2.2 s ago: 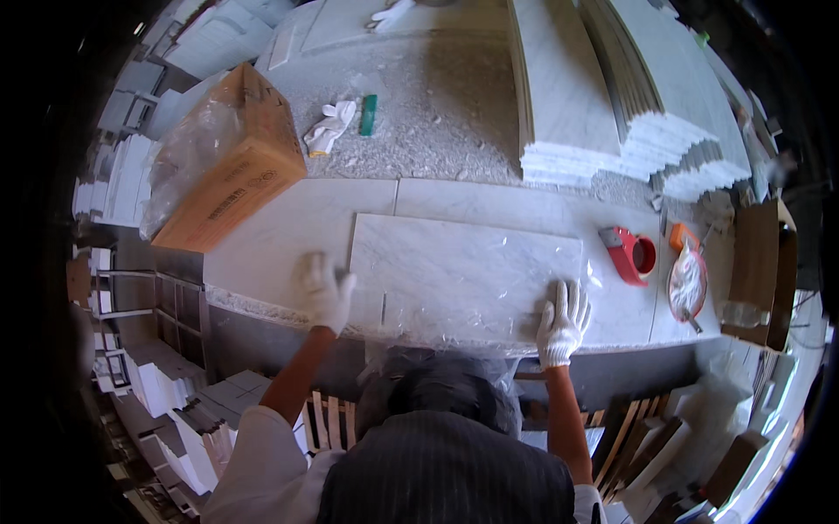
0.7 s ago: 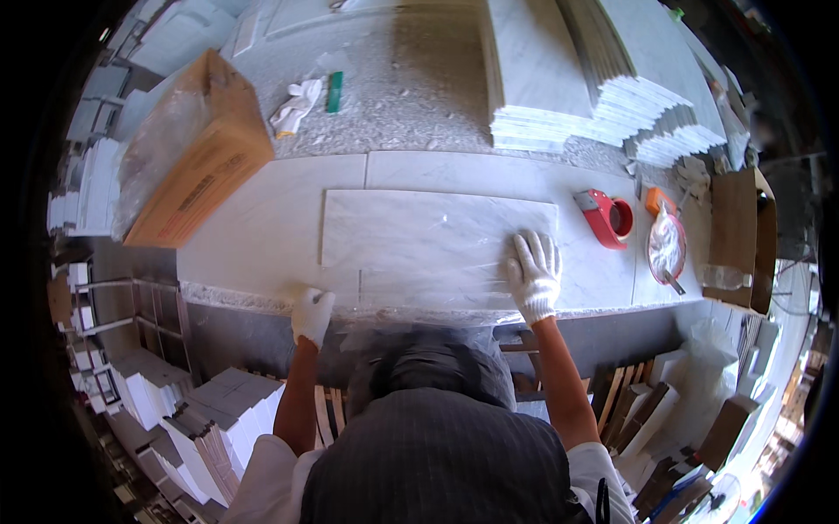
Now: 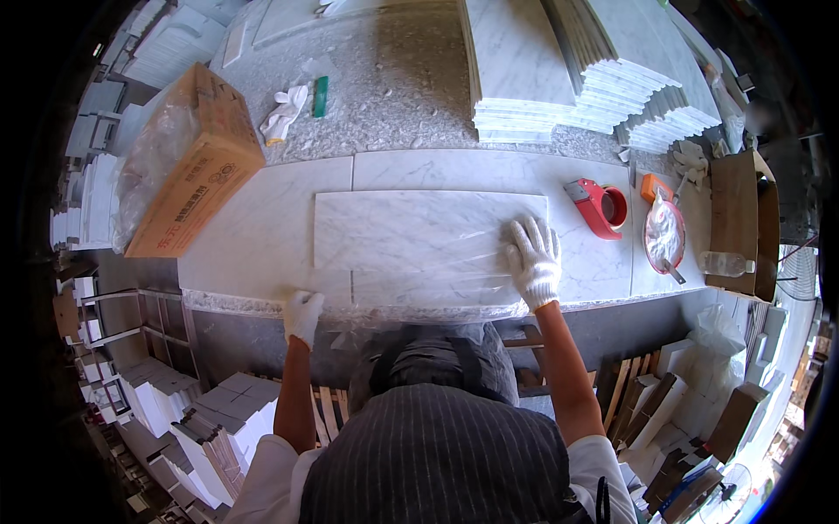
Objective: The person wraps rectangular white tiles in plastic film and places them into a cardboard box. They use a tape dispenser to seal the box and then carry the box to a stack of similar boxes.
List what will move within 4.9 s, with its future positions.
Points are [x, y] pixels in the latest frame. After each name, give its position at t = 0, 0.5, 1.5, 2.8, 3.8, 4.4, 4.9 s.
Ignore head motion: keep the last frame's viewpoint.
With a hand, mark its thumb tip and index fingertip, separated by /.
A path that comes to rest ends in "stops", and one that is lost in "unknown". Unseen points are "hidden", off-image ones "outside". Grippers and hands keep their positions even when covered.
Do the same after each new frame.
clear plastic film: [417, 275] [419, 273] [430, 271] [420, 270] [431, 263] [437, 256] [426, 254]
white marble tile: [513, 39] [513, 39] [513, 39] [513, 39] [513, 39] [498, 26] [464, 47]
left hand: [318, 296]/[317, 302] [318, 299]/[312, 303] [489, 268]/[500, 243] [491, 265]/[496, 232] [496, 153]/[497, 118] [544, 123]/[545, 114] [460, 24]/[441, 38]
right hand: [514, 248]/[519, 225] [519, 241]/[525, 218] [544, 284]/[561, 263] [510, 252]/[517, 224] [514, 257]/[524, 229] stops

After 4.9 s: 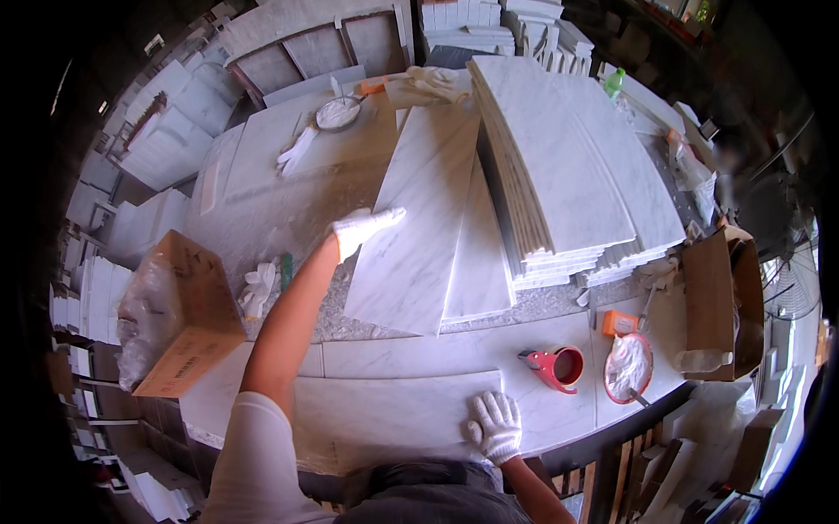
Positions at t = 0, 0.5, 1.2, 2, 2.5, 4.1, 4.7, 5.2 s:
clear plastic film: [396, 426] [398, 427] [417, 447] [424, 454] [425, 453] [416, 453] stops
white marble tile: [417, 216] [400, 224] [407, 420] [403, 405] stops
left hand: [401, 215]/[391, 217] [376, 228]/[381, 227] [355, 459]/[351, 439] [378, 432]/[389, 420] [378, 432]/[389, 420] [313, 406]/[305, 398] [306, 407]/[303, 403] [306, 413]/[309, 410]
right hand: [471, 423]/[479, 400] [473, 423]/[481, 400] [492, 414]/[491, 400] [488, 413]/[496, 396] [488, 415]/[496, 395] [506, 401]/[507, 394] [499, 407]/[507, 395] [498, 407]/[512, 389]

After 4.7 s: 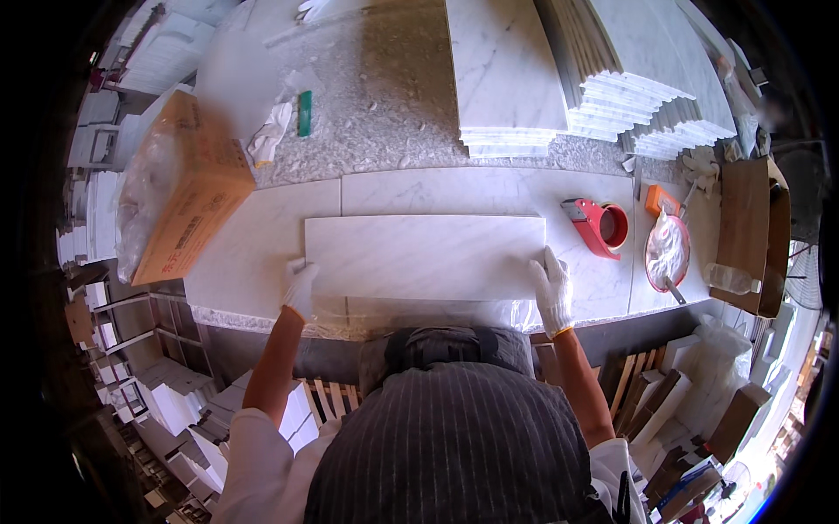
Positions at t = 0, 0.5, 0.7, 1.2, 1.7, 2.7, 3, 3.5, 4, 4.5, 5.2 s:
white marble tile: [501, 56] [501, 56] [501, 56] [501, 56] [509, 50] [377, 207] [404, 288] [425, 255] stops
left hand: [315, 265]/[312, 262] [315, 271]/[318, 267] [315, 273]/[317, 271] [351, 230]/[332, 210] [467, 82]/[454, 88] [278, 290]/[276, 287] [275, 281]/[291, 266] [325, 234]/[311, 208] [325, 252]/[301, 240] [324, 257]/[306, 247] [330, 262]/[309, 247]
right hand: [533, 264]/[541, 253] [531, 263]/[547, 248] [532, 260]/[548, 242] [548, 207]/[579, 183] [549, 144]/[562, 127] [488, 213]/[483, 189] [496, 307]/[486, 294] [488, 290]/[473, 287] [557, 265]/[565, 254] [538, 258]/[550, 249] [535, 259]/[550, 246]

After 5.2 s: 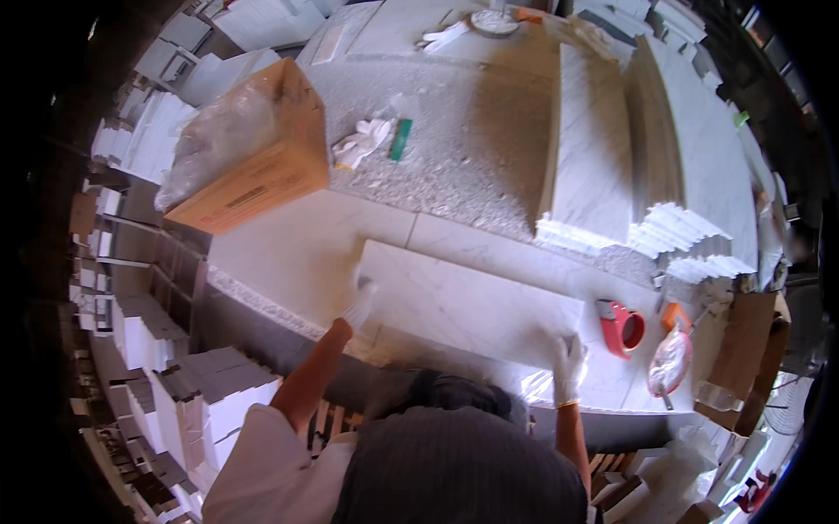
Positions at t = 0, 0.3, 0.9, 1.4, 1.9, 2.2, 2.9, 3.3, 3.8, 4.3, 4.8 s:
clear plastic film: [452, 363] [449, 361] [445, 370] [471, 310] [482, 307] [481, 303] [473, 298] [481, 294] [519, 302] [525, 280] [510, 267]
white marble tile: [593, 138] [593, 138] [593, 138] [593, 138] [593, 138] [593, 138] [593, 138] [593, 138] [588, 133] [578, 134] [567, 140]
left hand: [374, 285]/[357, 264] [370, 306]/[342, 278] [342, 323]/[351, 325] [348, 215]/[369, 204] [461, 311]/[468, 285] [462, 297]/[468, 270] [414, 262]/[414, 246] [398, 257]/[395, 237] [609, 239]/[624, 227] [592, 206]/[592, 172] [557, 124]/[553, 131]
right hand: [558, 342]/[573, 333] [547, 371]/[576, 358] [547, 383]/[540, 383] [601, 303]/[594, 292] [516, 323]/[520, 298] [570, 303]/[580, 283] [555, 299]/[560, 290] [557, 292]/[563, 278] stops

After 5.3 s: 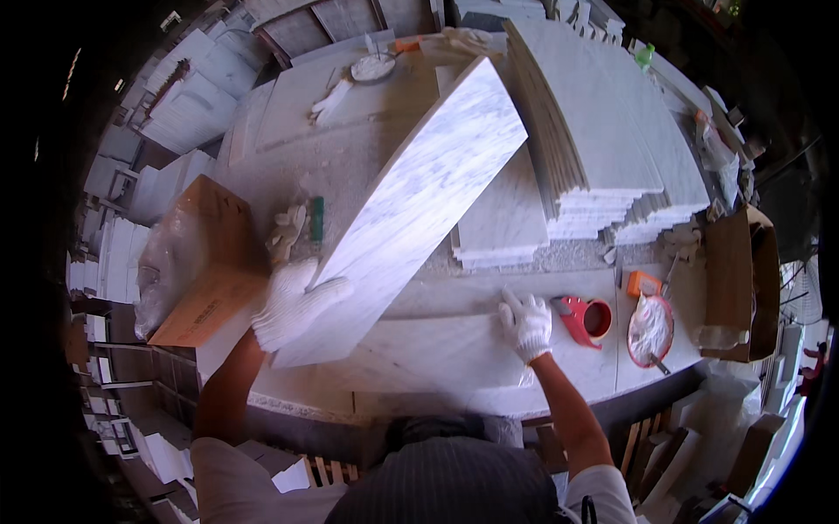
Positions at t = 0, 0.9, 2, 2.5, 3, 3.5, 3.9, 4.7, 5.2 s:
clear plastic film: [439, 338] [439, 303] stops
white marble tile: [400, 216] [415, 366] [413, 352] [417, 356] [418, 352] [418, 352] [418, 352] [418, 352] hidden
white marble tile: [498, 196] [498, 196] [498, 196] [498, 196] [481, 159] [451, 156] [400, 230] [419, 382] [415, 357]
left hand: [344, 284]/[343, 276] [404, 401]/[417, 391] [335, 352]/[310, 337] [334, 357]/[311, 339] [456, 246]/[434, 233] [412, 194]/[414, 198] [352, 288]/[345, 297] [319, 363]/[326, 352] [323, 345]/[312, 330]
right hand: [505, 307]/[508, 291] [515, 293]/[509, 290] [512, 300]/[509, 286] [508, 310]/[507, 291] [547, 240]/[551, 231] [471, 265]/[473, 249] [489, 269]/[480, 253] [479, 399]/[469, 384] [484, 381]/[476, 392]

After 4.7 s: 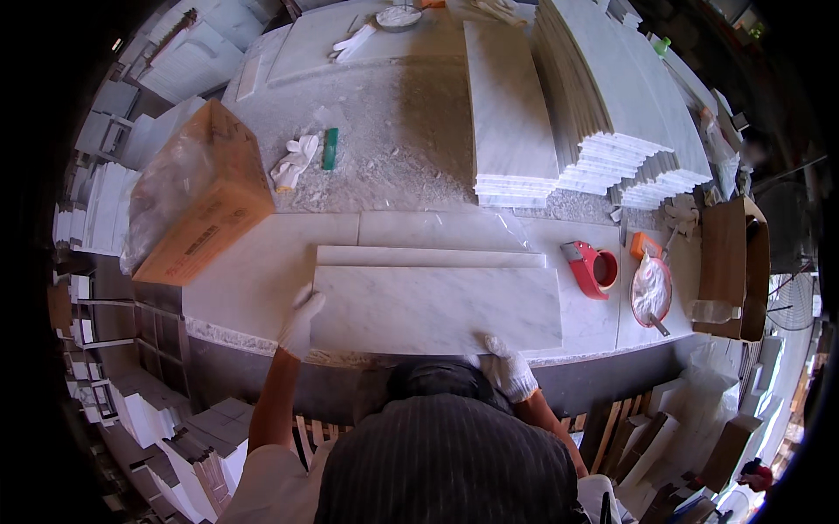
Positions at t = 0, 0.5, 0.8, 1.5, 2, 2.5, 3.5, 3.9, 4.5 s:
clear plastic film: [446, 232] [446, 232] [446, 232] [450, 233] [422, 222] [429, 279] [446, 294] [443, 293] [437, 294]
white marble tile: [435, 309] [430, 286] stops
left hand: [320, 295]/[328, 285] [325, 278]/[313, 262] [322, 278]/[310, 266] [317, 278]/[316, 275] [339, 241]/[302, 216] [327, 259]/[333, 248] [510, 348]/[528, 326] [507, 357]/[526, 348] [514, 348]/[526, 330]
right hand: [489, 338]/[477, 326] [494, 321]/[482, 335] [543, 300]/[556, 288] [521, 283]/[555, 255] [537, 235]/[536, 223] [546, 307]/[543, 300] [527, 332]/[530, 308] [530, 283]/[538, 259] [505, 286]/[508, 256]

